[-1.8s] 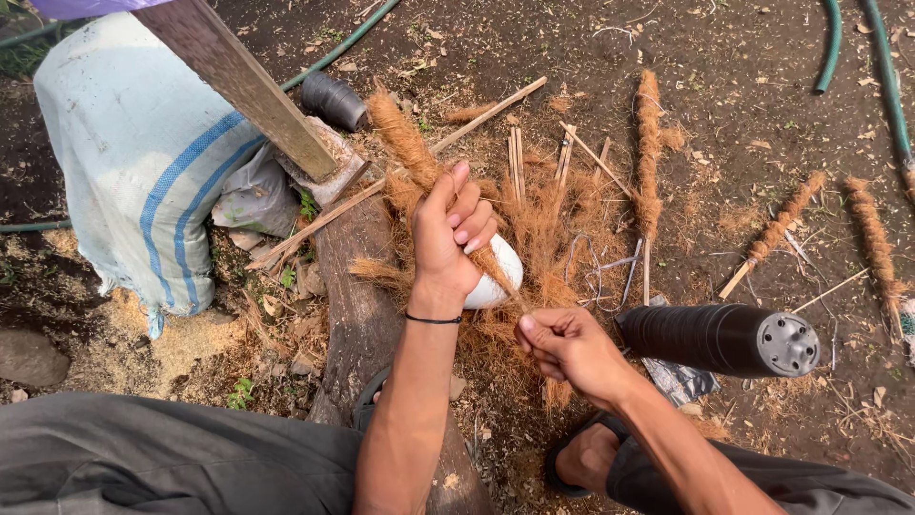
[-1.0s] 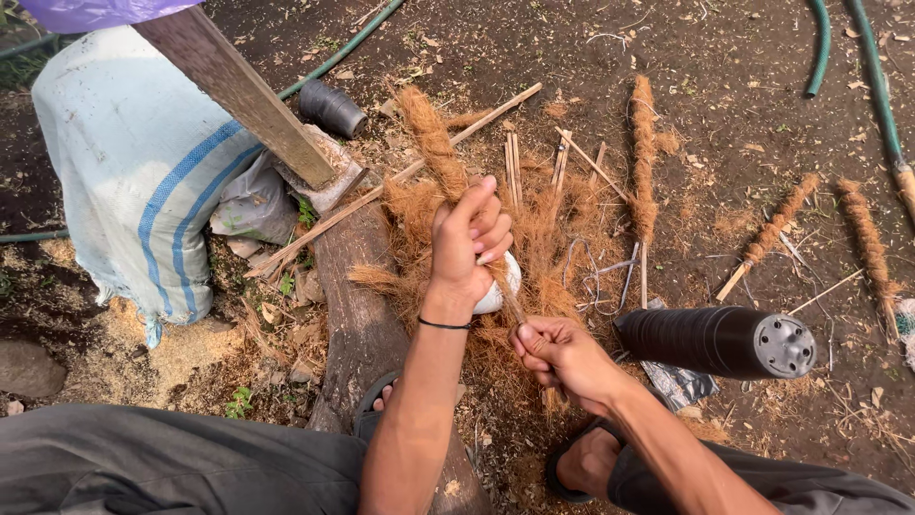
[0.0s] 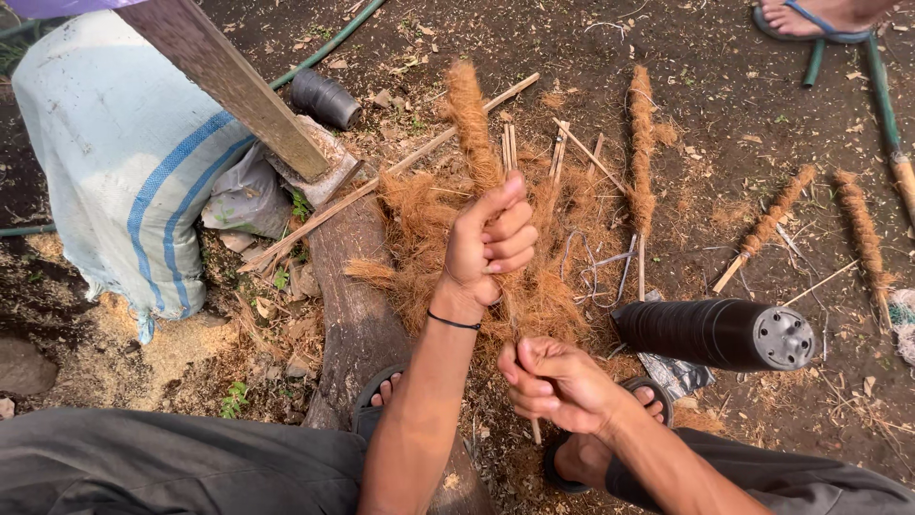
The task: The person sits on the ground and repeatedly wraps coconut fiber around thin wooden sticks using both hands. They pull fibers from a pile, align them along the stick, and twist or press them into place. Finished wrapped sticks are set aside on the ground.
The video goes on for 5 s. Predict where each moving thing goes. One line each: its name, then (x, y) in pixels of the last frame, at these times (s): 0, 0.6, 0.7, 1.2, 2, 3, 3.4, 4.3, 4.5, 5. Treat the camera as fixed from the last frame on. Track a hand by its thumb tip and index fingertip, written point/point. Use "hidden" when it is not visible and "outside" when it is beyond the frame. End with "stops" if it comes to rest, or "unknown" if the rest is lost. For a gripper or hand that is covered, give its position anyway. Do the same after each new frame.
coconut-fiber-wrapped wooden stick: (493, 215) (476, 214) (476, 213) (522, 159) (540, 160) (640, 177) (670, 171) (671, 154) (677, 155) (686, 179)
left hand: (506, 180)/(496, 208) (496, 189)/(493, 226) (498, 187)/(492, 227) (509, 204)/(539, 185) (575, 242)/(586, 240) (502, 284)/(503, 277) (552, 365)/(556, 356) (456, 254)/(448, 237) (486, 243)/(482, 231) (589, 333)/(594, 318)
right hand: (523, 337)/(520, 374) (544, 305)/(554, 317) (547, 303)/(562, 316) (569, 281)/(575, 275) (590, 278)/(569, 286) (653, 251)/(666, 253) (658, 251)/(660, 261) (649, 259)/(652, 265) (648, 261)/(652, 266) (659, 287)/(660, 291)

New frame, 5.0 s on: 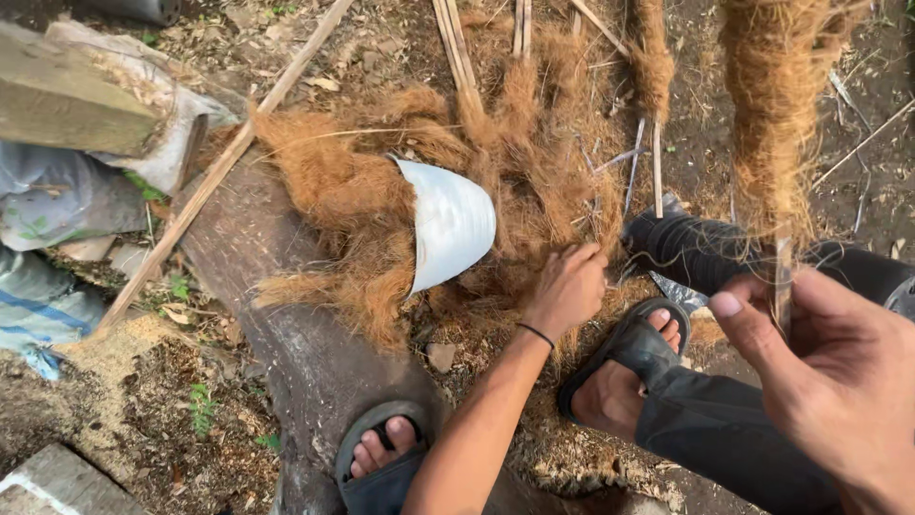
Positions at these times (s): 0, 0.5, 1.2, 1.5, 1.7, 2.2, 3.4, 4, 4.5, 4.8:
coconut-fiber-wrapped wooden stick: (778, 86) (903, 134) outside outside outside outside outside outside outside outside
white plastic pot of coconut fiber: (446, 223) (446, 223) (446, 223) (446, 223) (446, 223) (446, 223) (446, 223) (447, 244) (407, 175) (418, 182)
small tuft of coconut fiber: hidden hidden (544, 217) (548, 178) (514, 145) (716, 432) hidden hidden hidden hidden
left hand: (594, 275)/(599, 252) (721, 308)/(731, 300) (524, 226)/(543, 217) (525, 189)/(530, 179) (520, 151)/(511, 128) (696, 439)/(712, 321) (479, 262)/(492, 227) (442, 246)/(389, 239) (393, 213)/(382, 184) (416, 216)/(408, 190)
right hand: (723, 300)/(722, 301) (795, 306)/(795, 308) (843, 283)/(844, 288) (857, 292)/(855, 295) outside outside/(906, 450) outside (894, 361)/(902, 329) (892, 350)/(908, 325) (895, 348)/(906, 324)

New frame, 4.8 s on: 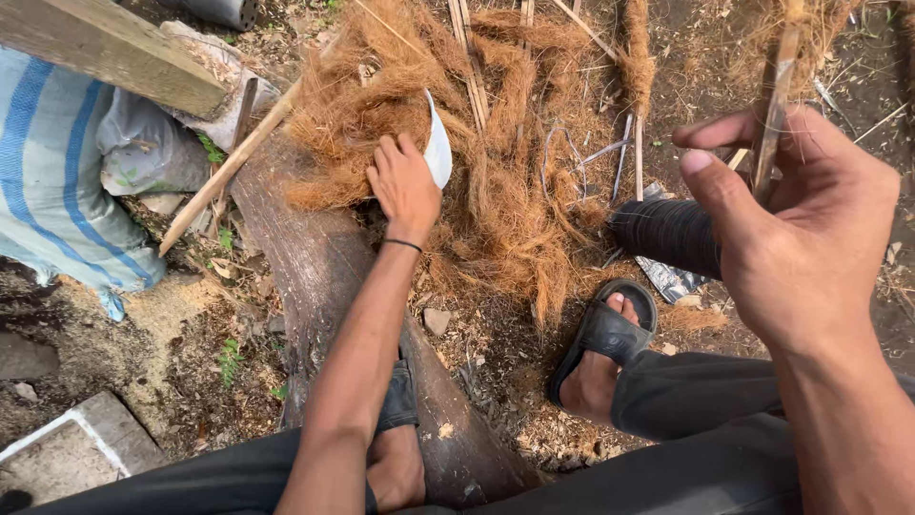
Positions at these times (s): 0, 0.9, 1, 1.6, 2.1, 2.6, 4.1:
coconut-fiber-wrapped wooden stick: (793, 14) (737, 20) (739, 24) outside outside outside outside
white plastic pot of coconut fiber: (425, 143) (397, 188) stops
clump of coconut fiber: (479, 257) (470, 219) (473, 222) hidden hidden hidden hidden
left hand: (421, 173)/(416, 150) (466, 235)/(462, 210) (468, 218)/(461, 200) (429, 119)/(425, 37) (255, 144)/(271, 123) (413, 199)/(365, 140) (206, 150)/(200, 140)
right hand: (689, 156)/(696, 138) (666, 173)/(671, 159) (664, 177)/(668, 162) (610, 238)/(623, 183) (616, 266)/(625, 215) (680, 241)/(698, 191) (559, 227)/(594, 192)

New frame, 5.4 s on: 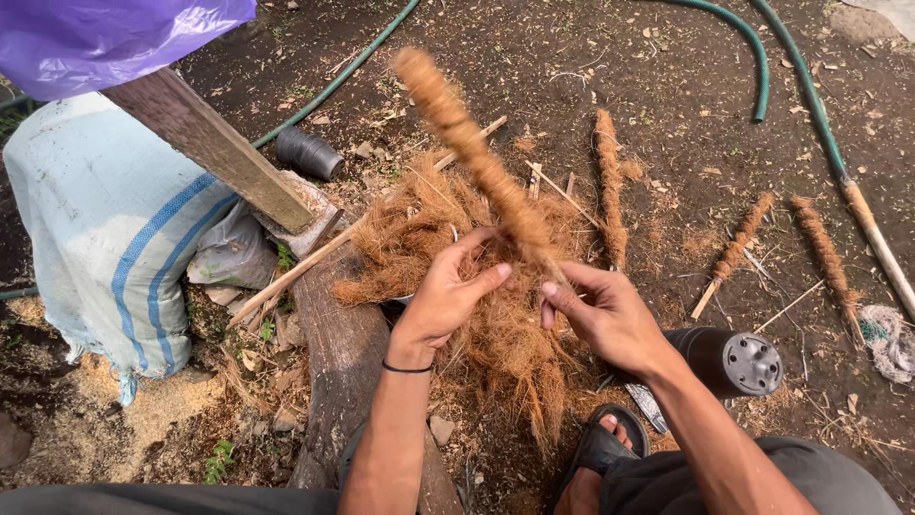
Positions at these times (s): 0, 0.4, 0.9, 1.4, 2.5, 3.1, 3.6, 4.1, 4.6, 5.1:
coconut-fiber-wrapped wooden stick: (490, 176) (481, 198) (502, 193) (479, 218) (535, 180) (490, 216) (481, 210) (503, 211) (500, 217) (526, 221)
clump of coconut fiber: (497, 265) (509, 272) (531, 267) (522, 266) hidden hidden hidden hidden hidden hidden
left hand: (511, 272)/(515, 235) (516, 265)/(523, 252) (530, 264)/(522, 255) (534, 269)/(530, 249) (443, 240)/(425, 205) (531, 269)/(535, 256) (513, 267)/(521, 261) (522, 259)/(511, 244) (514, 271)/(514, 252) (527, 270)/(523, 252)
right hand: (544, 288)/(528, 284) (538, 297)/(537, 274) (559, 270)/(552, 247) (557, 288)/(560, 246) (590, 247)/(573, 257) (546, 284)/(555, 253) (549, 282)/(524, 297) (537, 276)/(542, 309) (544, 285)/(551, 252) (543, 281)/(550, 261)

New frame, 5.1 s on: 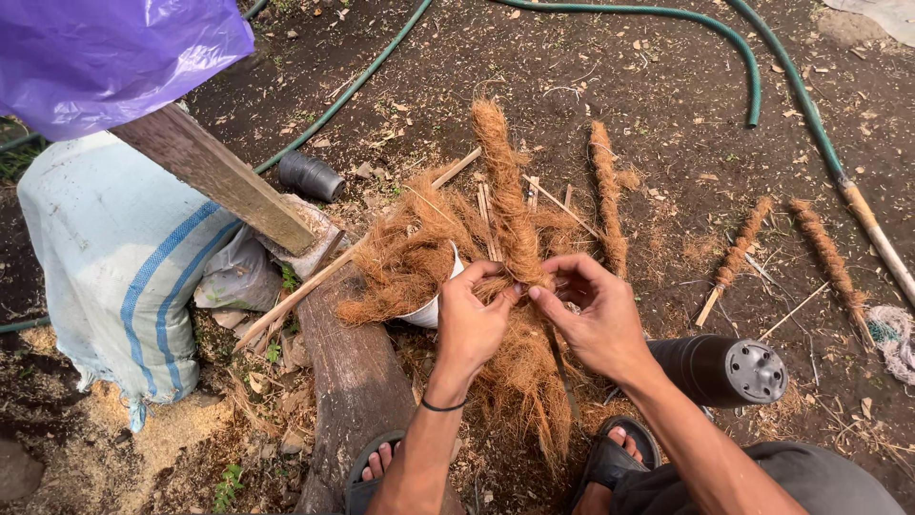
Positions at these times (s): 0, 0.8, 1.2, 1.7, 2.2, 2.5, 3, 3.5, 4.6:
coconut-fiber-wrapped wooden stick: (516, 236) (517, 243) (585, 257) (552, 264) (545, 259) (562, 255) (561, 265) (560, 257) (547, 272)
left hand: (519, 284)/(515, 266) (521, 277)/(536, 262) (563, 326)/(588, 319) (581, 336)/(571, 322) (569, 316)/(557, 313) (570, 325)/(557, 319) (573, 337)/(561, 331) (567, 317)/(560, 308) (567, 347)/(555, 353)
right hand: (534, 294)/(541, 274) (573, 283)/(565, 260) (583, 268)/(579, 242) (560, 286)/(557, 251) (547, 279)/(550, 246) (548, 277)/(553, 248) (546, 281)/(536, 250) (544, 274)/(553, 234) (575, 298)/(558, 246)

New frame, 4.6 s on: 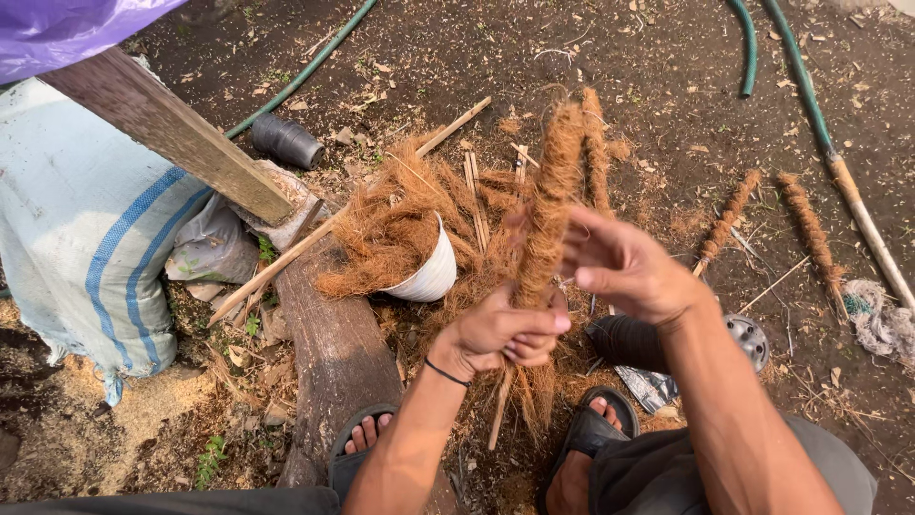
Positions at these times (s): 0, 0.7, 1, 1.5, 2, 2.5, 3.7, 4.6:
coconut-fiber-wrapped wooden stick: (543, 246) (537, 238) (542, 245) (525, 235) (583, 266) (584, 244) (585, 243) (439, 204)
left hand: (562, 324)/(549, 330) (552, 303)/(548, 308) (564, 317)/(554, 324) (542, 292)/(536, 301) (577, 364)/(554, 369) (553, 293)/(549, 276) (557, 288)/(549, 272) (498, 220)/(478, 236)
right hand: (572, 274)/(555, 219) (531, 258)/(527, 237) (538, 265)/(518, 250) (525, 250)/(534, 238) (556, 267)/(582, 292) (551, 219)/(549, 246) (554, 220)/(551, 247) (505, 304)/(512, 343)

